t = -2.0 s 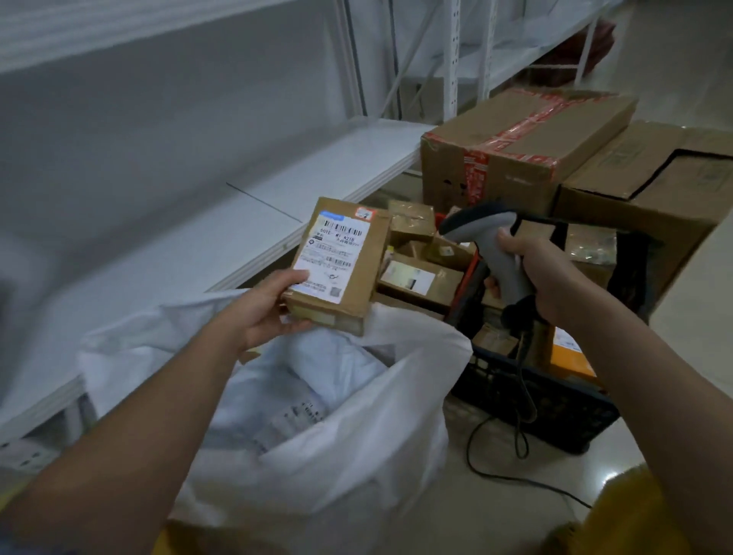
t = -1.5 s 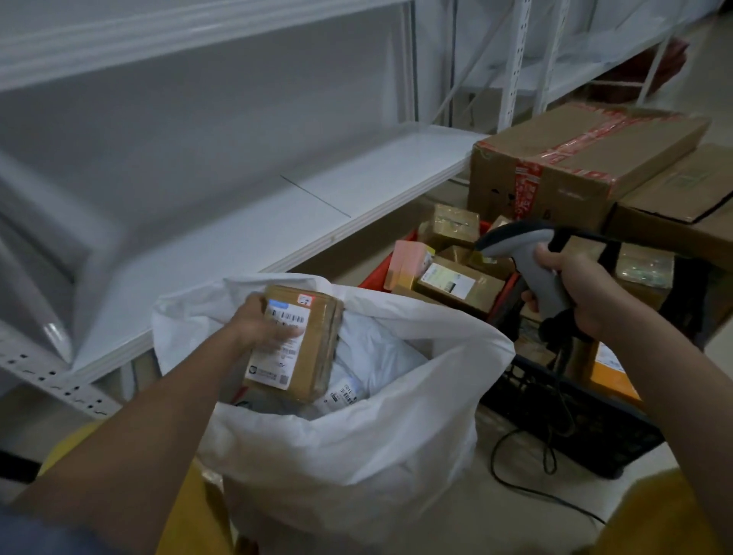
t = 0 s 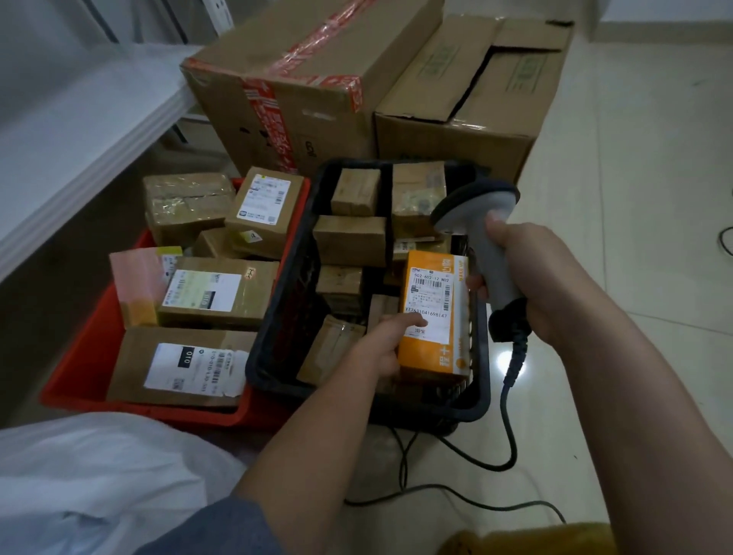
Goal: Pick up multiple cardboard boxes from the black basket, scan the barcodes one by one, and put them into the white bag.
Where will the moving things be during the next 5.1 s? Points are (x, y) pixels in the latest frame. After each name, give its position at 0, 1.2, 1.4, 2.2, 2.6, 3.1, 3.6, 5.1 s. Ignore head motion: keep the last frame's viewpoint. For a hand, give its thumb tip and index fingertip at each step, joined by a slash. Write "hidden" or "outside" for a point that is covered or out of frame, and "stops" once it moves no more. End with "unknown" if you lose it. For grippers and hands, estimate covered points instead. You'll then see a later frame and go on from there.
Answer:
gray barcode scanner: (487, 240) (439, 207) (428, 204) (178, 435) (192, 393) (185, 381) (205, 424) (468, 246)
white woven bag: (109, 486) (109, 486) (109, 486) (152, 548) (136, 533) (125, 538) (111, 533) (103, 507)
orange box: (435, 315) (352, 267) (343, 257) outside outside (8, 541) (162, 527) (162, 527)
long taped brown box with barcode sticker: (384, 315) (384, 315) (384, 315) (384, 315) hidden hidden hidden (405, 321)
left hand: (429, 329)/(421, 321) (351, 305)/(340, 310) (342, 299)/(331, 306) unknown
right hand: (482, 213)/(479, 246) (440, 161)/(419, 222) (426, 154)/(409, 211) (144, 487)/(174, 458) (138, 425)/(178, 407) (131, 420)/(165, 391) (159, 471)/(197, 444) (445, 259)/(452, 253)

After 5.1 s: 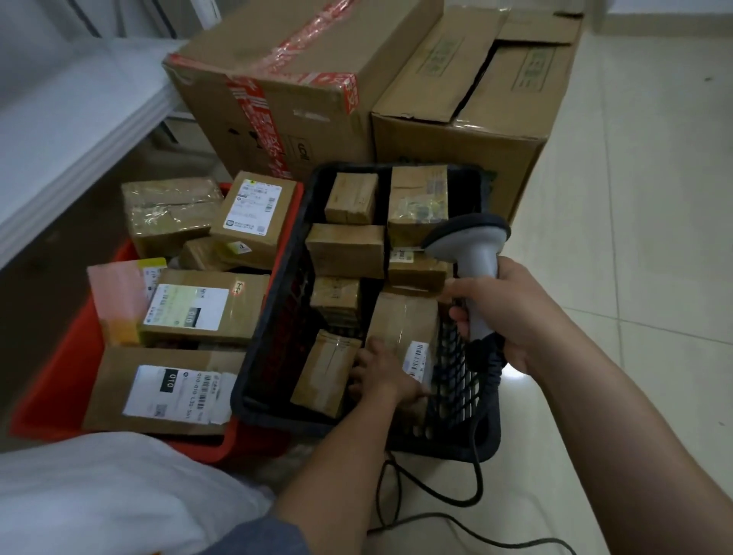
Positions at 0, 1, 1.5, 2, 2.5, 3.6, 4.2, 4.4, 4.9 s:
gray barcode scanner: (474, 266) (406, 220) (357, 199) (64, 172) hidden outside (81, 443) (74, 354) (114, 356)
white woven bag: (120, 498) (120, 498) (120, 498) (120, 498) (120, 498) (120, 498) (156, 554) outside outside
long taped brown box with barcode sticker: (403, 338) (244, 220) (197, 195) outside outside outside outside outside outside
left hand: (428, 391)/(374, 338) (243, 370)/(120, 255) (94, 324)/(148, 276) outside outside outside outside outside outside
right hand: (448, 280)/(456, 272) (311, 173)/(430, 193) (273, 153)/(372, 181) outside/(61, 185) unknown

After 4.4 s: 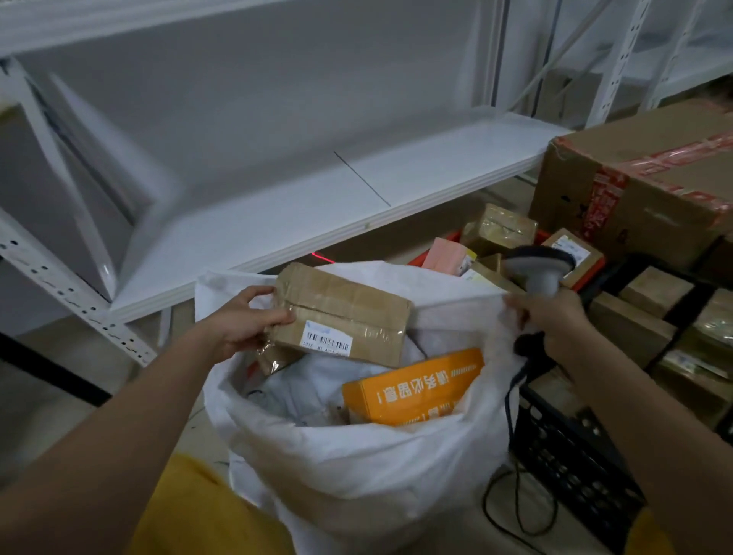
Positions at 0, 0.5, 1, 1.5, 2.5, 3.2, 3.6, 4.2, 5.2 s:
gray barcode scanner: (538, 284) (539, 295) (587, 272) outside outside outside outside (716, 261) (705, 271)
white woven bag: (361, 412) (358, 400) (355, 363) stops
long taped brown box with barcode sticker: (341, 315) (365, 340) stops
brown box with yellow-cornered label: (558, 391) (558, 391) (558, 391) (558, 391) (626, 363) (591, 270) (579, 260) (513, 244) (435, 364)
left hand: (298, 319)/(282, 293) (318, 379)/(312, 322) (381, 279)/(361, 247) (626, 354)/(614, 342) (639, 362)/(593, 355) (584, 286)/(562, 281) (581, 275)/(550, 269) (498, 267)/(479, 251) (487, 308)/(479, 282)
right hand: (504, 300)/(522, 306) (502, 303)/(518, 312) (557, 271)/(567, 288) (725, 316)/outside outside outside outside/(729, 226) (729, 231)/(681, 269) (717, 240)/(669, 272)

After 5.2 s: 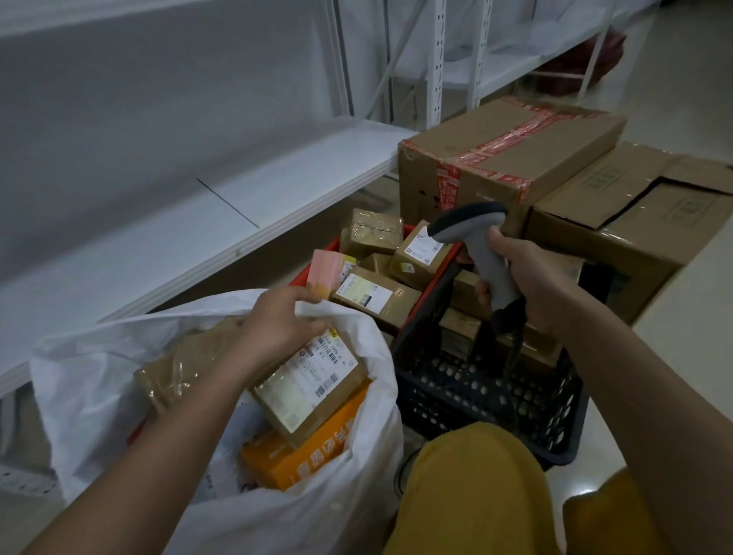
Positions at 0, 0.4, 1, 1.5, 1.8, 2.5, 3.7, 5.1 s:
gray barcode scanner: (483, 249) (589, 274) (599, 269) (620, 254) (637, 248) (592, 210) (607, 199) (392, 322)
white woven bag: (218, 429) (218, 429) (218, 429) (218, 429) (218, 429) (218, 429) (218, 429) (261, 449)
taped brown box with red-stamped label: hidden (555, 274) (555, 270) (551, 265) (545, 251) (524, 238) (474, 258) (234, 355)
left hand: (331, 319)/(324, 294) (500, 286)/(487, 284) (579, 300)/(549, 279) (555, 266)/(533, 272) (521, 231)/(528, 250) (495, 231)/(491, 251) (488, 267)/(469, 278) (219, 347)/(218, 315)
right hand: (483, 223)/(463, 254) (597, 251)/(574, 268) (608, 252)/(586, 268) (631, 238)/(607, 254) (619, 239)/(627, 248) (545, 233)/(589, 204) (613, 173)/(594, 201) (371, 341)/(381, 345)

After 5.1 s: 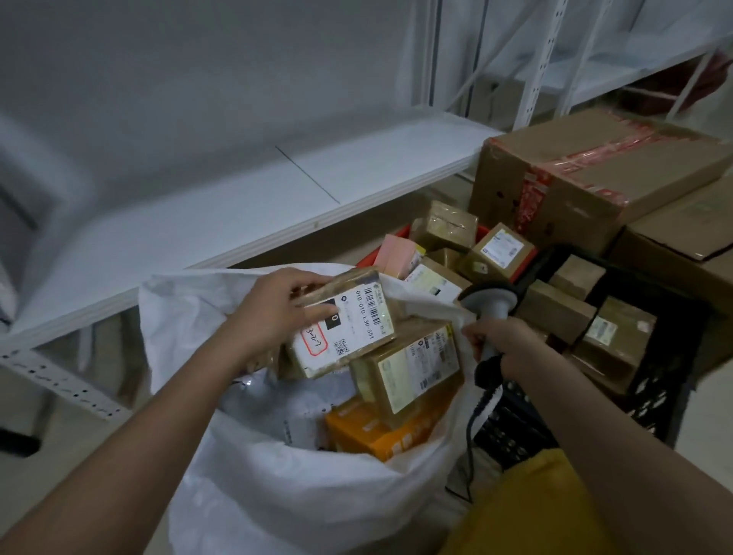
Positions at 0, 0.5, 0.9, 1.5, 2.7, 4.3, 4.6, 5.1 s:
gray barcode scanner: (490, 318) (482, 293) (496, 315) (490, 324) (491, 244) (424, 216) (435, 264) (474, 311)
white woven bag: (309, 418) (313, 422) (321, 422) (317, 413) (310, 388) (313, 393) (324, 410) (328, 415)
taped brown box with red-stamped label: (338, 323) (331, 360) (319, 363) (319, 363) (319, 363) hidden hidden hidden
left hand: (336, 311)/(335, 281) (314, 322)/(311, 331) (213, 359)/(171, 390) (213, 352)/(204, 362) (129, 310)/(125, 316) (114, 263)/(101, 274) (137, 324)/(122, 333) (134, 359)/(132, 350)
right hand: (462, 333)/(475, 339) (449, 303)/(463, 311) (473, 338)/(470, 329) (459, 341)/(467, 354) (448, 270)/(463, 262) (391, 243)/(406, 236) (414, 287)/(426, 286) (454, 335)/(467, 349)

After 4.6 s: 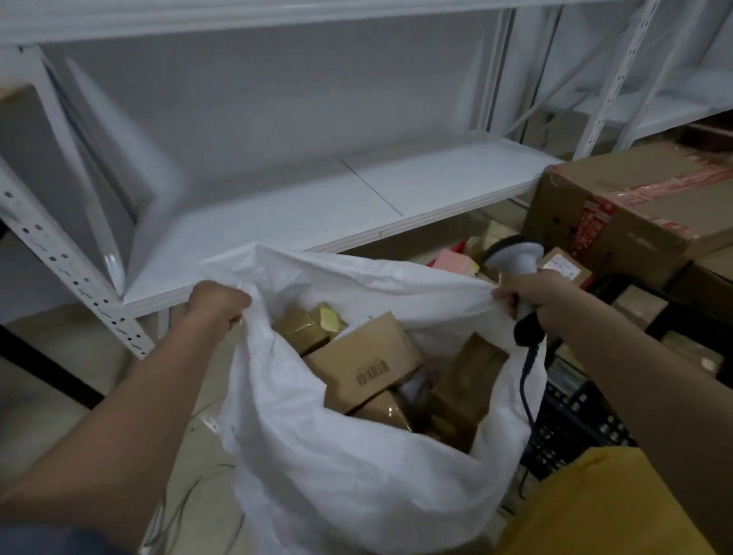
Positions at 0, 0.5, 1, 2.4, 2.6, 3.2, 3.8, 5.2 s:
gray barcode scanner: (519, 275) (558, 320) (556, 323) outside outside outside outside outside
white woven bag: (378, 406) (382, 411) (364, 422) (388, 361) stops
small brown box with yellow tape: (621, 334) (621, 334) (621, 334) (621, 334) (622, 333) (595, 351) (660, 344) (627, 289)
left hand: (248, 302)/(240, 306) (246, 330)/(246, 322) (350, 370)/(343, 362) (635, 341)/(616, 316) (625, 336)/(616, 329) (634, 359)/(576, 347) (658, 331)/(634, 323) (626, 307)/(578, 282)
right hand: (495, 294)/(508, 294) (535, 340)/(547, 354) (522, 343)/(540, 353) outside outside (728, 328)/(732, 332) outside outside

